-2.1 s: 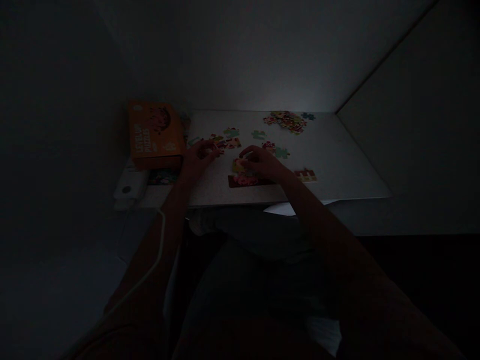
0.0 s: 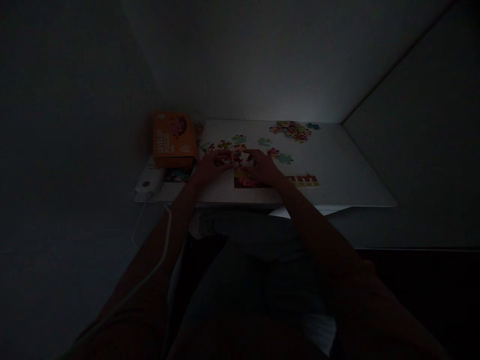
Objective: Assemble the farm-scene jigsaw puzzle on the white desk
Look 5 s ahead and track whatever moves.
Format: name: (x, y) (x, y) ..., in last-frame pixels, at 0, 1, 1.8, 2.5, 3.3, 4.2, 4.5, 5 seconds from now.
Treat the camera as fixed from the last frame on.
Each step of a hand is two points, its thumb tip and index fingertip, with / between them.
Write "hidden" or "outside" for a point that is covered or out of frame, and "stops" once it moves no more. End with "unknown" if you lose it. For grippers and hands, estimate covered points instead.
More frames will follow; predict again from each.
red barn wall puzzle piece: (273, 154) (273, 154) (273, 154) (272, 153) (241, 154) (239, 157) stops
left hand: (233, 166)/(231, 155) (236, 171)/(240, 168) (236, 169)/(236, 159) (244, 165)/(240, 149) (234, 156)/(239, 154) (239, 163)/(240, 158) (234, 160)/(231, 151) (225, 156)/(213, 144)
right hand: (242, 169)/(241, 154) (247, 169)/(240, 164) (278, 155)/(279, 148) (272, 155)/(277, 155) (246, 153)/(243, 148) (244, 165)/(240, 157) (244, 166)/(240, 157) (235, 152)/(232, 147)

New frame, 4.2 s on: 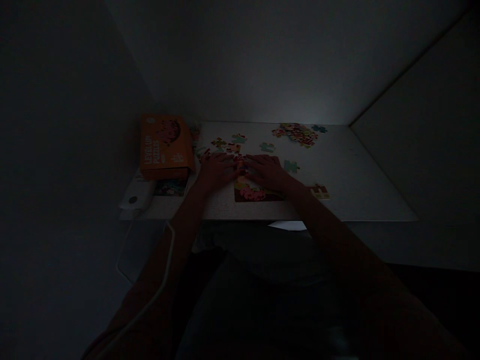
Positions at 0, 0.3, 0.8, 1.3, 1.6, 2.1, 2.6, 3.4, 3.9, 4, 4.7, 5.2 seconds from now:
green corner puzzle piece: (203, 153) hidden hidden hidden hidden hidden (229, 139) (238, 150) stops
barn roof puzzle piece: hidden hidden (220, 156) (224, 156) (225, 158) (226, 156) (256, 137) (252, 145) (254, 146) (253, 145) (251, 148) (249, 150)
left hand: (239, 171)/(240, 165) (234, 168)/(230, 157) (224, 163)/(210, 149) (221, 160)/(210, 151) (217, 158)/(209, 151) (212, 157)/(213, 145) (231, 142)/(234, 137) (236, 150)/(240, 148) (234, 151)/(238, 148) (235, 151)/(240, 148) (244, 155)/(249, 146) (243, 156)/(246, 150)
right hand: (246, 174)/(241, 163) (245, 174)/(241, 163) (235, 159)/(232, 152) (228, 163)/(224, 154) (226, 162)/(225, 151) (225, 154)/(226, 144) (252, 140)/(256, 136) (253, 147)/(254, 144) (253, 146)/(254, 144) (252, 146)/(253, 144) (249, 152)/(248, 148) (248, 150)/(247, 148)

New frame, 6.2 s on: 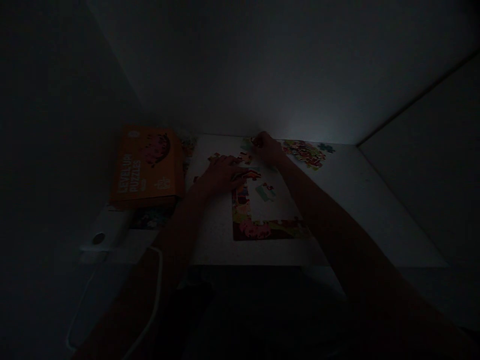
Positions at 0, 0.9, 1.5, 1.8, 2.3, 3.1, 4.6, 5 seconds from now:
green puzzle piece with cloud: hidden (271, 162) (271, 162) (271, 162) (271, 162) (271, 162) hidden (302, 165)
green puzzle piece with roof edge: (250, 144) (276, 174) (274, 170) (273, 172) (271, 173) (276, 177) stops
left hand: (244, 180)/(248, 172) (247, 177)/(244, 167) (246, 178)/(245, 168) (245, 179)/(245, 168) (246, 178)/(245, 168) (246, 178)/(245, 168) (245, 178)/(244, 169) (239, 175)/(237, 168)
right hand: (247, 147)/(252, 142) (266, 177)/(273, 168) (267, 176)/(269, 166) (271, 177)/(266, 166) (274, 176)/(264, 174) (273, 169)/(265, 157) unknown

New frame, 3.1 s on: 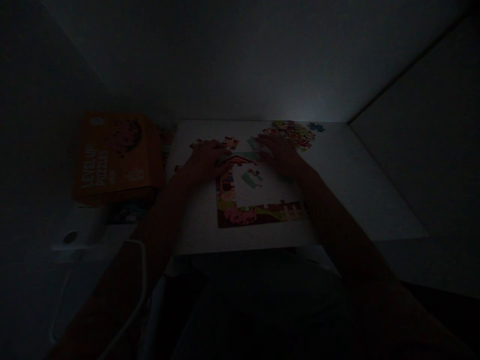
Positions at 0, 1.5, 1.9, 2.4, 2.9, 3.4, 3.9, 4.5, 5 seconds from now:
green puzzle piece with cloud: (253, 144) hidden (287, 146) (260, 157) (254, 160) (256, 160) (270, 156) (278, 154) (278, 154)
left hand: (231, 165)/(231, 154) (230, 164)/(230, 155) (224, 162)/(223, 155) (220, 165)/(218, 155) unknown

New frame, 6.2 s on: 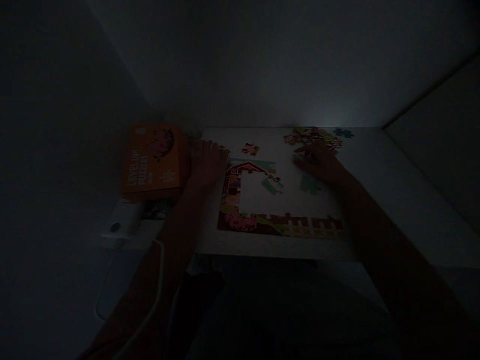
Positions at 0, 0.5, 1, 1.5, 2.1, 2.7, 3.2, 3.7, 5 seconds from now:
green puzzle piece with cloud: (300, 158) (300, 158) (302, 159) (312, 156) (280, 164) (275, 166) (279, 166) stops
plain green puzzle piece: (311, 185) (311, 185) (311, 185) (311, 185) hidden hidden (310, 184) (314, 181) (297, 167)
right hand: (294, 162)/(295, 154) (316, 141)/(305, 149) (296, 163)/(307, 157) (309, 153)/(310, 150) (286, 172)/(280, 169) (286, 171)/(281, 171) (310, 183)/(314, 172) (314, 190)/(322, 176) (296, 169)/(294, 164)

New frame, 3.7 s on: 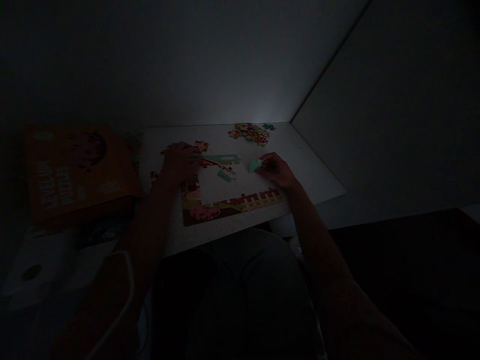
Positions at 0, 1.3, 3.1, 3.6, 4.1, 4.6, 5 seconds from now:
plain green puzzle piece: (255, 165) (243, 158) stops
green puzzle piece with colorful tabs: (227, 174) (227, 174) (227, 174) (225, 172) (228, 177) (227, 176) (261, 156)
red patterned puzzle piece: (155, 177) hidden (171, 170) (208, 166) (201, 156) stops
left hand: (201, 158)/(198, 152) (185, 153)/(180, 148) (177, 167)/(164, 165) (207, 163)/(202, 161) (197, 152)/(193, 151) stops
right hand: (257, 172)/(260, 161) (242, 160)/(240, 156) (245, 153)/(250, 156) (229, 172)/(237, 169) (227, 183)/(228, 175) (228, 185)/(230, 173) (260, 155)/(268, 151)

